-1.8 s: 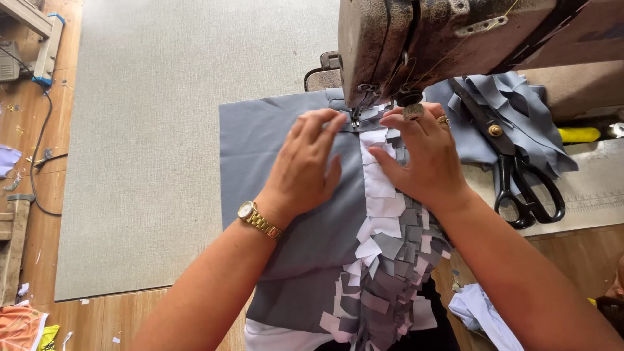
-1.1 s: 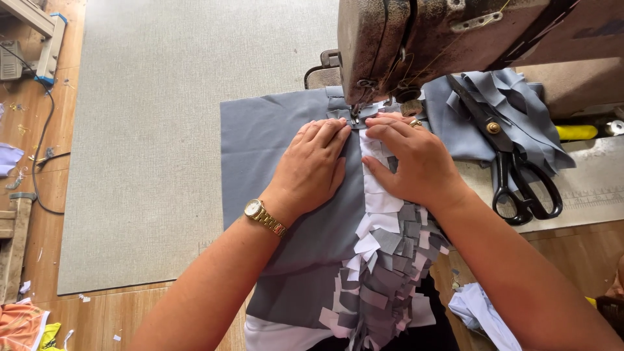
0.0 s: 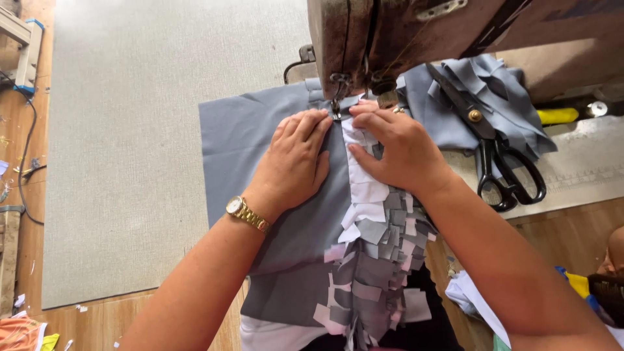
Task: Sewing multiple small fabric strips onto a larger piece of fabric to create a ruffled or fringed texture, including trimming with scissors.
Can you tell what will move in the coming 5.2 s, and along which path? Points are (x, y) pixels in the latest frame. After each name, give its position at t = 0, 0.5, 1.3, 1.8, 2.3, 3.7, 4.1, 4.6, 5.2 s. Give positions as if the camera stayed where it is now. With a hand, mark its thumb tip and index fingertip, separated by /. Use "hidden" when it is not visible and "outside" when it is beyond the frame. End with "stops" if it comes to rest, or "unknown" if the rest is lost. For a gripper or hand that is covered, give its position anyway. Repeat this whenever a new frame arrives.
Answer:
black tailor's scissors: (482, 127) (482, 127) (482, 127) (487, 133) (572, 150) (520, 127) stops
long narrow gray fabric strip: hidden hidden hidden hidden hidden (339, 298) (291, 227) (286, 151) (265, 141)
left hand: (325, 158)/(328, 121) (322, 154)/(325, 116) (304, 127)/(283, 86) (446, 184)/(428, 190) (542, 127)/(547, 123) (243, 333)/(274, 295) (198, 254)/(227, 236) (203, 157)/(224, 122) (327, 143)/(322, 135)
right hand: (347, 145)/(349, 123) (346, 141)/(349, 121) (544, 178)/(541, 168) (527, 185)/(523, 171) (614, 221)/(613, 207) (416, 285)/(410, 291) (361, 195)/(357, 200) (368, 140)/(345, 148) (369, 127)/(358, 138)

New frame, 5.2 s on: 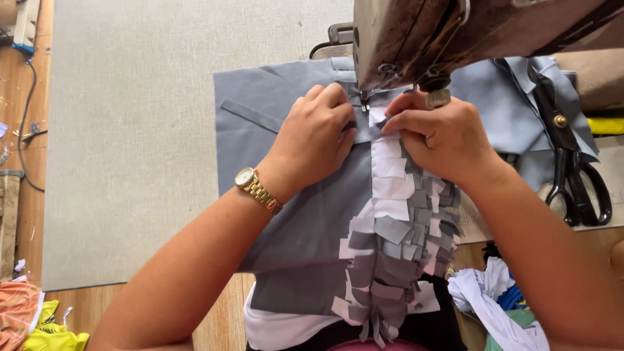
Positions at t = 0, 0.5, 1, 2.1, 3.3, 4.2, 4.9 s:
long narrow gray fabric strip: (283, 127) (281, 125) (277, 122) (273, 118) (282, 122) (283, 121) (279, 118)
left hand: (350, 134)/(346, 125) (354, 134)/(350, 122) (344, 119)/(351, 118) (337, 115)/(352, 117) (348, 132)/(357, 122) stops
right hand: (399, 121)/(386, 132) (397, 129)/(386, 127) (387, 124)/(383, 115) (391, 118)/(385, 116) (389, 138)/(378, 128) (392, 127)/(388, 125) (387, 123)/(386, 127)

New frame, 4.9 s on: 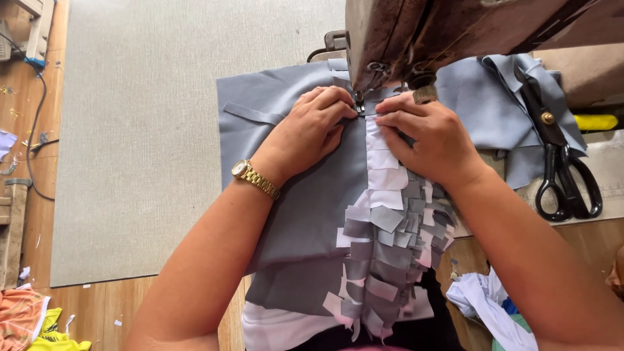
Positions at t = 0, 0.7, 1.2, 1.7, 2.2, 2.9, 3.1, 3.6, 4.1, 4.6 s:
black tailor's scissors: (551, 133) (551, 133) (554, 174) (390, 190) (386, 181) (527, 120) stops
long narrow gray fabric strip: (278, 120) (313, 105) (308, 101) (305, 104) (299, 110) (327, 126) (349, 139) (360, 114) (357, 120) (356, 114)
left hand: (341, 130)/(348, 120) (321, 114)/(306, 98) (297, 99)/(307, 98) (294, 100)/(305, 105) (289, 100)/(302, 103) (326, 122)/(343, 114) (337, 136)/(357, 133) (344, 117)/(349, 108) (341, 123)/(348, 116) (335, 112)/(344, 119)
right hand: (380, 122)/(379, 126) (553, 184)/(575, 158) (603, 253)/(578, 225) (452, 211)/(416, 227) (420, 219)/(418, 215) (511, 176)/(540, 166) (508, 176)/(522, 149) (376, 116)/(380, 113) (379, 112)/(380, 109) (376, 109)/(382, 109)

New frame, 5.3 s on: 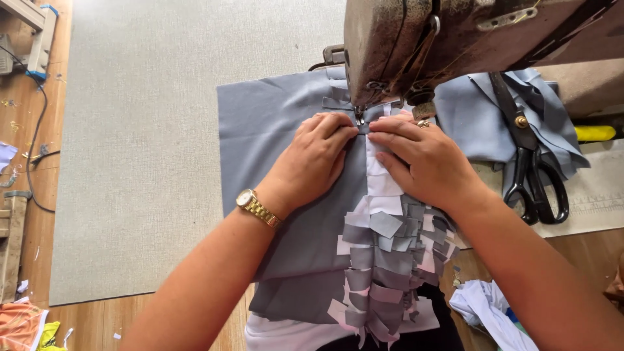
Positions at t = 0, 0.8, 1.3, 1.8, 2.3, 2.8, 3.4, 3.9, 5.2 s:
black tailor's scissors: (525, 136) (525, 136) (525, 136) (525, 139) (447, 232) (381, 184) (532, 162) (526, 143) (526, 143)
long narrow gray fabric strip: (361, 130) (364, 128) (351, 119) (325, 116) (322, 118) (315, 121) (318, 124) (309, 162) (305, 161)
left hand: (346, 151)/(353, 135) (342, 152)/(350, 135) (337, 145)/(344, 128) (302, 117)/(315, 116) (296, 119)/(312, 122) (294, 123)/(312, 126) (303, 127)/(314, 124) (321, 213)/(318, 175) (312, 210)/(313, 171)
right hand: (375, 148)/(369, 132) (377, 147)/(373, 134) (409, 155)/(408, 124) (523, 203)/(541, 179) (528, 283)/(481, 290) (426, 204)/(408, 233) (520, 208)/(537, 207) (400, 233)/(417, 184) (341, 284)/(377, 223)

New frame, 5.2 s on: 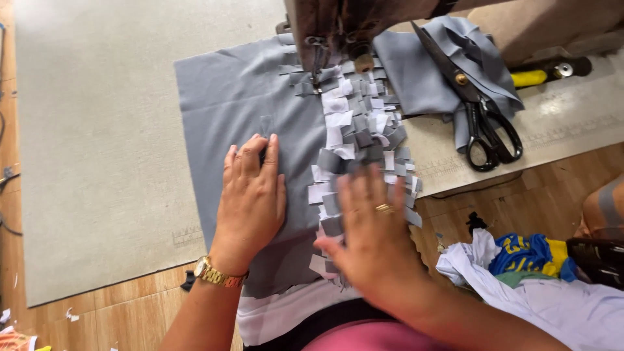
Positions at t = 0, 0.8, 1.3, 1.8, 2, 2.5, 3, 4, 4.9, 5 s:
long narrow gray fabric strip: (265, 128) (269, 124) (267, 127) (266, 126) (265, 126) (257, 130) (255, 128) (308, 95) (312, 96) (313, 98)
left hand: (279, 175)/(274, 137) (283, 172)/(278, 135) (281, 176)/(276, 138) (280, 175)/(276, 137) (279, 175)/(274, 137) (260, 179)/(264, 138) (259, 177)/(262, 137) (284, 93)/(291, 86) (307, 120)/(313, 102) (308, 120)/(314, 105)
right hand: (315, 241)/(340, 178) (326, 209)/(310, 178) (356, 206)/(375, 153) (321, 236)/(307, 201) (316, 216)/(318, 174) (343, 201)/(354, 147) (315, 186)/(326, 134) (335, 89)/(338, 84) (326, 121)/(317, 106) (325, 121)/(317, 104)

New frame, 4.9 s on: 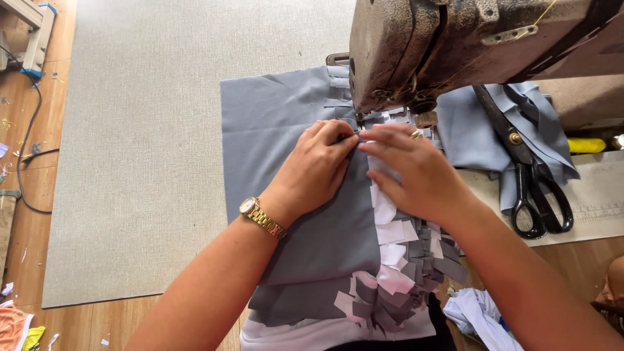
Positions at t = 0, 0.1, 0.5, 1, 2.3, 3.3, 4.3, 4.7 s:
black tailor's scissors: (521, 150) (521, 150) (521, 150) (521, 150) (521, 154) (383, 203) (498, 185) (522, 152)
long narrow gray fabric strip: (358, 139) (359, 141) (362, 138) (362, 137) (329, 131) (323, 128) (324, 130) (330, 134)
left hand: (348, 160)/(357, 144) (349, 161)/(358, 146) (344, 163)/(355, 140) (343, 168)/(352, 139) (313, 134)/(307, 132) (310, 128)/(311, 126) (299, 126)/(302, 123) (345, 187)/(352, 176)
right hand: (370, 167)/(363, 151) (370, 169)/(364, 150) (373, 174)/(369, 145) (374, 174)/(371, 151) (540, 215)/(543, 190) (436, 233)/(403, 251) (513, 250)/(521, 236) (514, 204)/(537, 191)

